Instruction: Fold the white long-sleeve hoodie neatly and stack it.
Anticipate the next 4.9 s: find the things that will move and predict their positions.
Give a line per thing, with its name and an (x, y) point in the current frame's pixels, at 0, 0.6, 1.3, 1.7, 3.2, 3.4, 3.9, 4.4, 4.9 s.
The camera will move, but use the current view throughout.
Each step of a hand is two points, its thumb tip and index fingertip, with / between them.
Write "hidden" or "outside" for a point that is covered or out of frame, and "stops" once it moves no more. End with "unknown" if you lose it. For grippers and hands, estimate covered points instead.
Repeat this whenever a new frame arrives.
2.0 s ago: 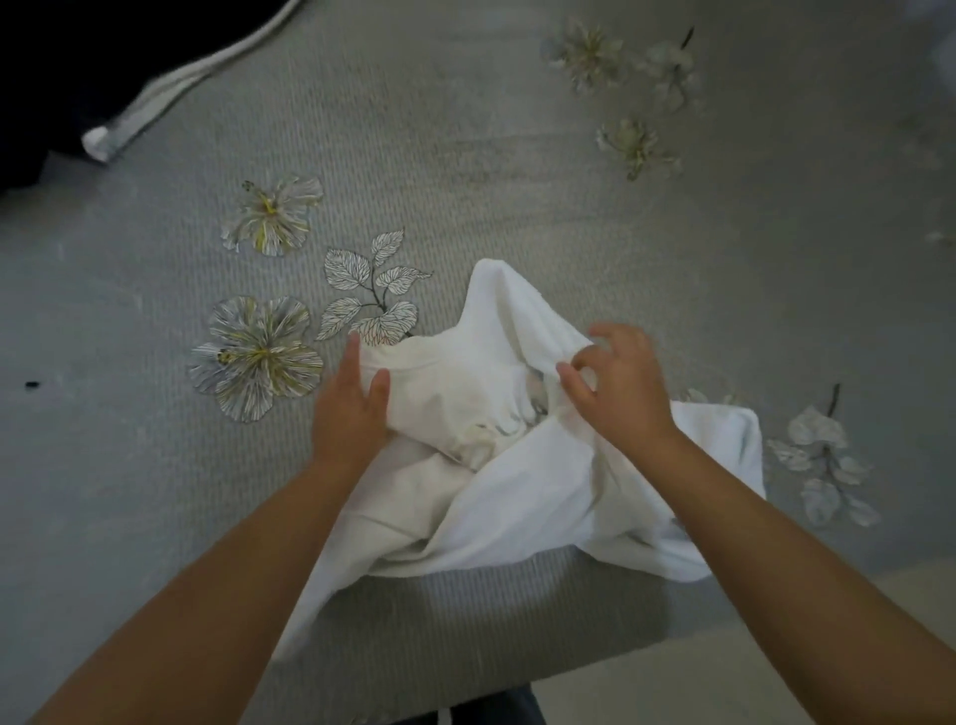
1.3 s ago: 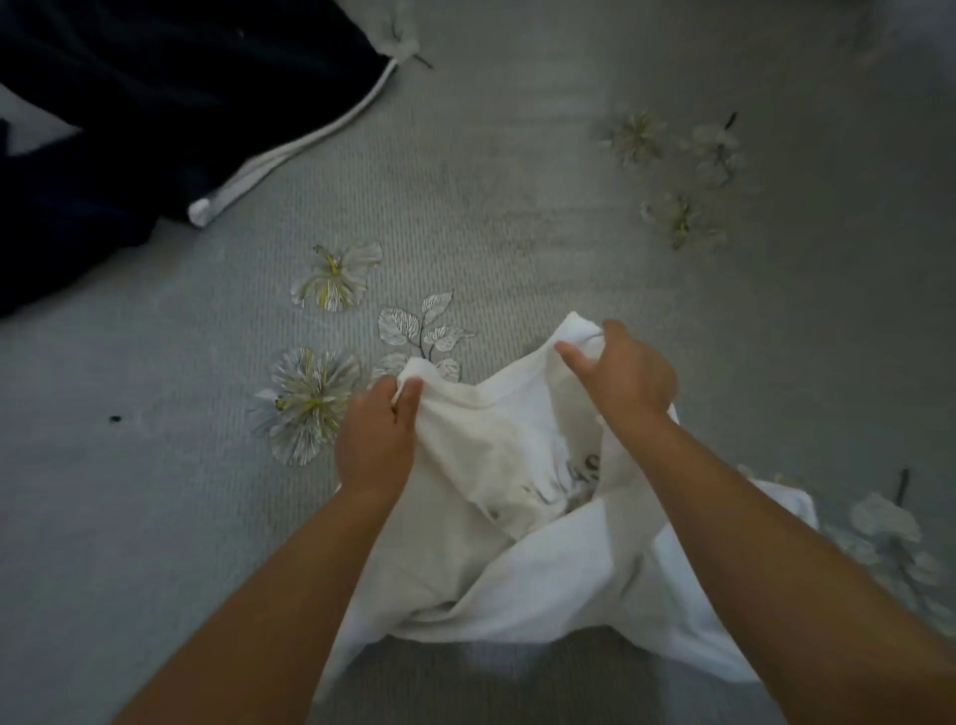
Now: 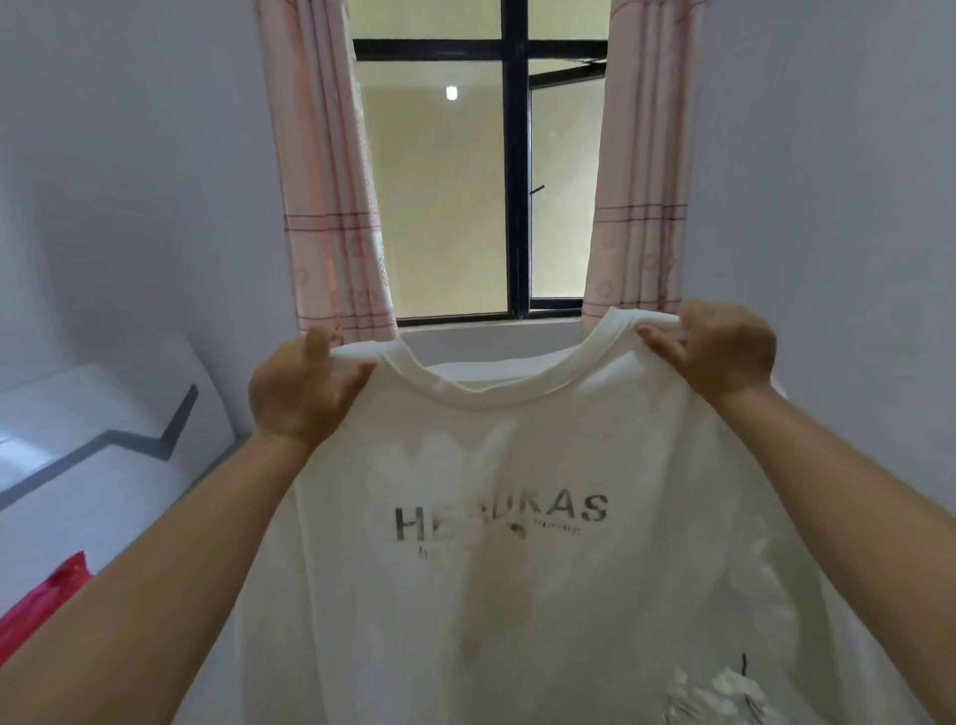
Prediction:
white long-sleeve sweatshirt: (508, 583) (502, 610) (492, 603) (493, 631) (477, 639) (479, 642) (488, 642) (515, 637) (527, 627)
left hand: (377, 345)/(333, 345) (422, 442)/(392, 442) (425, 504)/(415, 476) (468, 576)/(460, 557) outside outside outside (605, 699)/(574, 708) (617, 692)/(590, 682)
right hand: (649, 309)/(691, 340) (568, 413)/(593, 423) (527, 474)/(538, 452) (516, 572)/(516, 555) outside outside (658, 723)/outside (663, 667)/(659, 681) (648, 645)/(646, 665)

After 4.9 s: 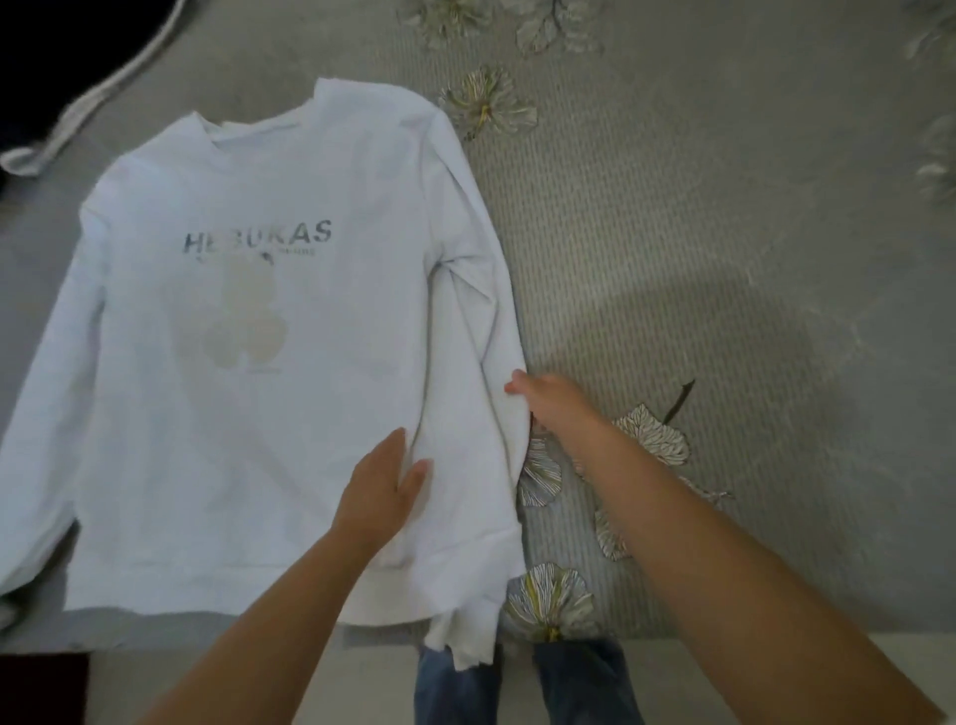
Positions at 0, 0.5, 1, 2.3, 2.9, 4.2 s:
white long-sleeve sweatshirt: (261, 366) (330, 349) (306, 372) (321, 420) (309, 435) (225, 524)
left hand: (421, 456)/(394, 423) (522, 388)/(489, 345) (427, 526)/(386, 477) (333, 614)/(328, 560) (214, 663)/(213, 666) outside/(133, 636)
right hand: (508, 376)/(499, 397) (888, 102)/(925, 72) (496, 558)/(494, 508) (632, 653)/(628, 620) (545, 657)/(524, 599) outside/(410, 643)

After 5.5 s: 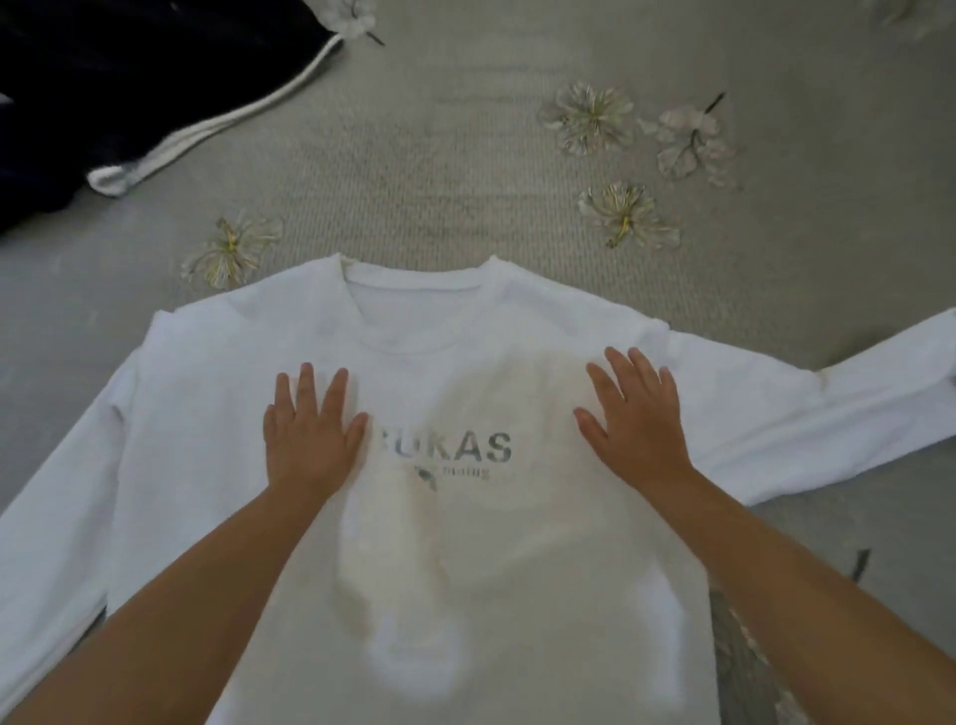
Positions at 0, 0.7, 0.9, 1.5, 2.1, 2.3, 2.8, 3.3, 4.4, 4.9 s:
white long-sleeve sweatshirt: (433, 538) (445, 377) (451, 361) (473, 361) (574, 336) (584, 347) (711, 368) (631, 353) (437, 470) (429, 477)
left hand: (357, 414)/(334, 367) (317, 209)/(300, 220) (328, 195)/(313, 210) (446, 248)/(434, 215) (902, 383)/(823, 340) (876, 410)/(813, 365) outside/(923, 375) outside/(887, 391) (247, 398)/(248, 400) (222, 409)/(224, 398)
right hand: (581, 420)/(599, 383) (564, 212)/(585, 218) (573, 198)/(590, 213) (674, 260)/(695, 256) outside outside outside outside (333, 365)/(331, 318) (252, 369)/(249, 320)

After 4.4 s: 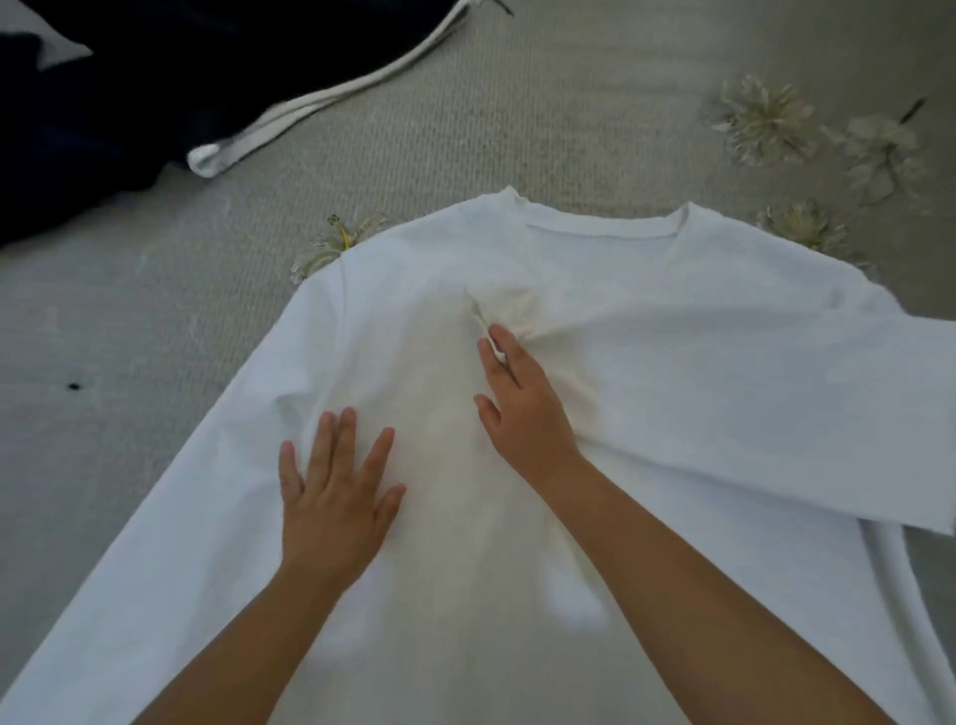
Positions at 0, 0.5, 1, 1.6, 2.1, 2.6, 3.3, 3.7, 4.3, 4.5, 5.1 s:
white long-sleeve sweatshirt: (538, 508) (521, 511) (561, 510) (561, 510) (561, 510) (553, 492) (573, 522) (573, 522) (594, 527) (621, 537) (577, 576)
left hand: (401, 460)/(380, 448) (359, 463)/(345, 439) (353, 462)/(343, 436) (352, 458)/(338, 427) (419, 335)/(410, 316) (423, 273)/(398, 293) (371, 421)/(337, 416) (442, 523)/(428, 479) (636, 480)/(562, 402) (584, 469)/(561, 406) (200, 645)/(150, 602)
right hand: (485, 415)/(486, 360) (383, 410)/(380, 351) (430, 423)/(447, 362) (388, 410)/(371, 358) (705, 358)/(723, 331) (762, 362)/(743, 325) (590, 434)/(593, 417) (693, 476)/(706, 428) (928, 556)/(876, 506) (928, 566)/(878, 510) (453, 621)/(484, 569)

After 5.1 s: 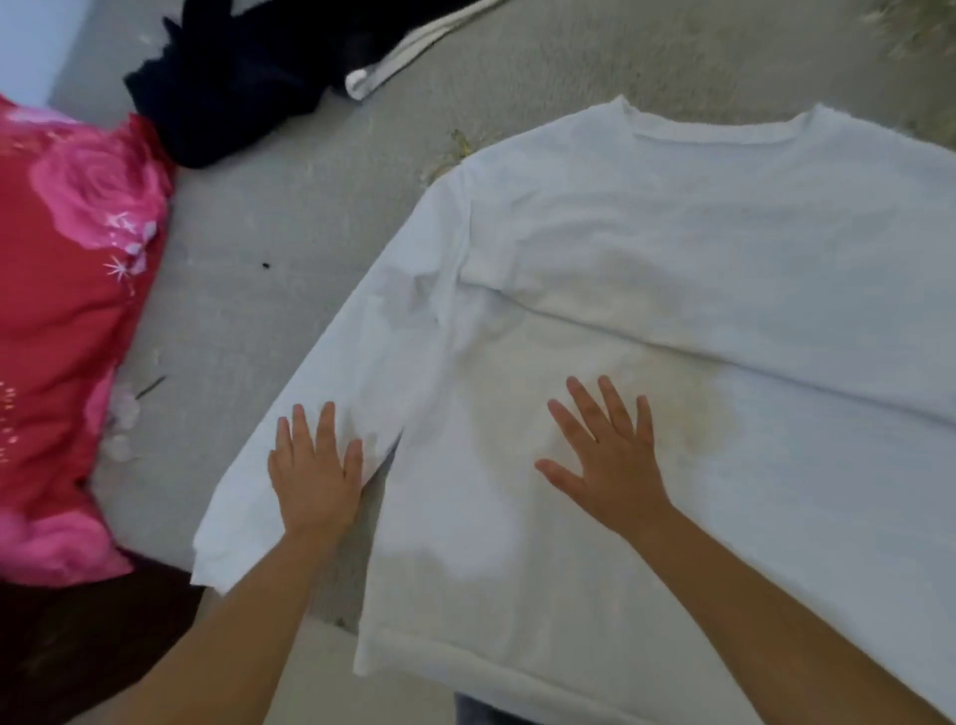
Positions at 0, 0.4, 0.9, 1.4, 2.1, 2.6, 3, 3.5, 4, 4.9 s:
white long-sleeve sweatshirt: (642, 426) (481, 390) (429, 411) (670, 402) (743, 405) (688, 402) (666, 394) (636, 367) (628, 345) (641, 410)
left hand: (356, 439)/(324, 407) (226, 510)/(212, 507) (199, 424)/(169, 398) (596, 168)/(559, 101) (796, 337)/(749, 279) (525, 357)/(538, 307) (503, 300)/(507, 288) (446, 297)/(441, 296) (422, 291)/(427, 320) (400, 311)/(396, 313)
right hand: (538, 437)/(562, 424) (345, 456)/(389, 407) (328, 435)/(399, 389) (767, 366)/(797, 338) outside (838, 343)/(844, 314) (784, 216)/(779, 214) (511, 196)/(527, 160) (455, 128)/(459, 120) (496, 218)/(499, 195)

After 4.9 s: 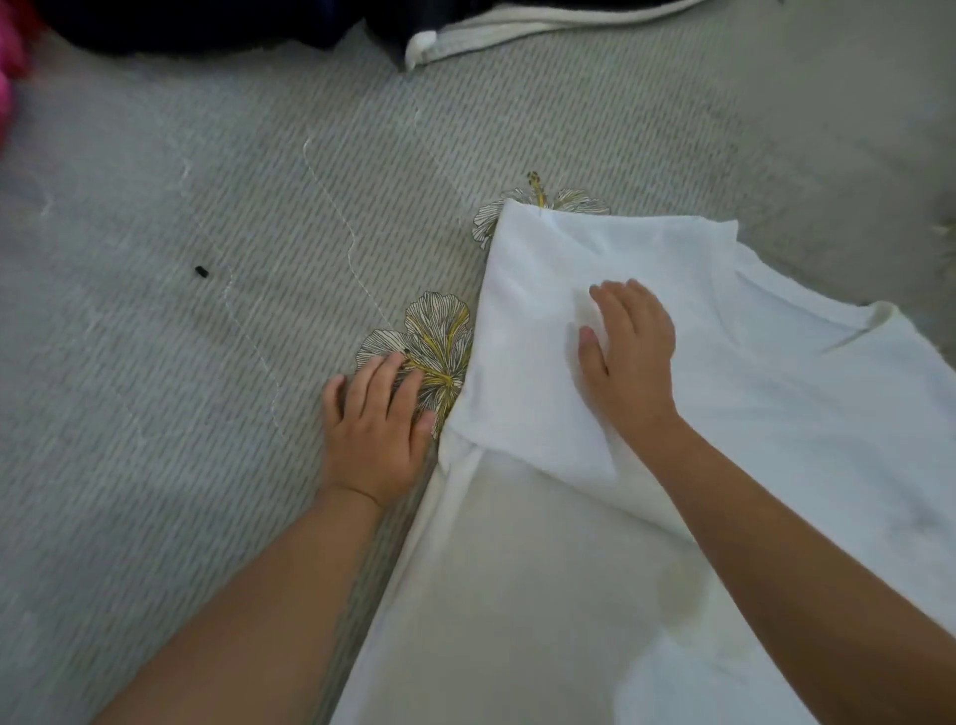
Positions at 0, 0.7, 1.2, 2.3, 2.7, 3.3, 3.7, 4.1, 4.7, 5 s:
white long-sleeve sweatshirt: (657, 523) (657, 523) (657, 523) (673, 697) outside (717, 706) (713, 611) (728, 597) stops
left hand: (426, 410)/(406, 393) outside/(552, 720) outside outside outside (779, 617)/(797, 469) (752, 402)/(754, 303) (746, 407)/(718, 359) (522, 496)/(475, 428) (579, 534)/(538, 465)
right hand: (591, 332)/(598, 299) outside outside outside outside outside outside (921, 508)/(953, 467) (810, 562)/(787, 501) (795, 597)/(812, 548)

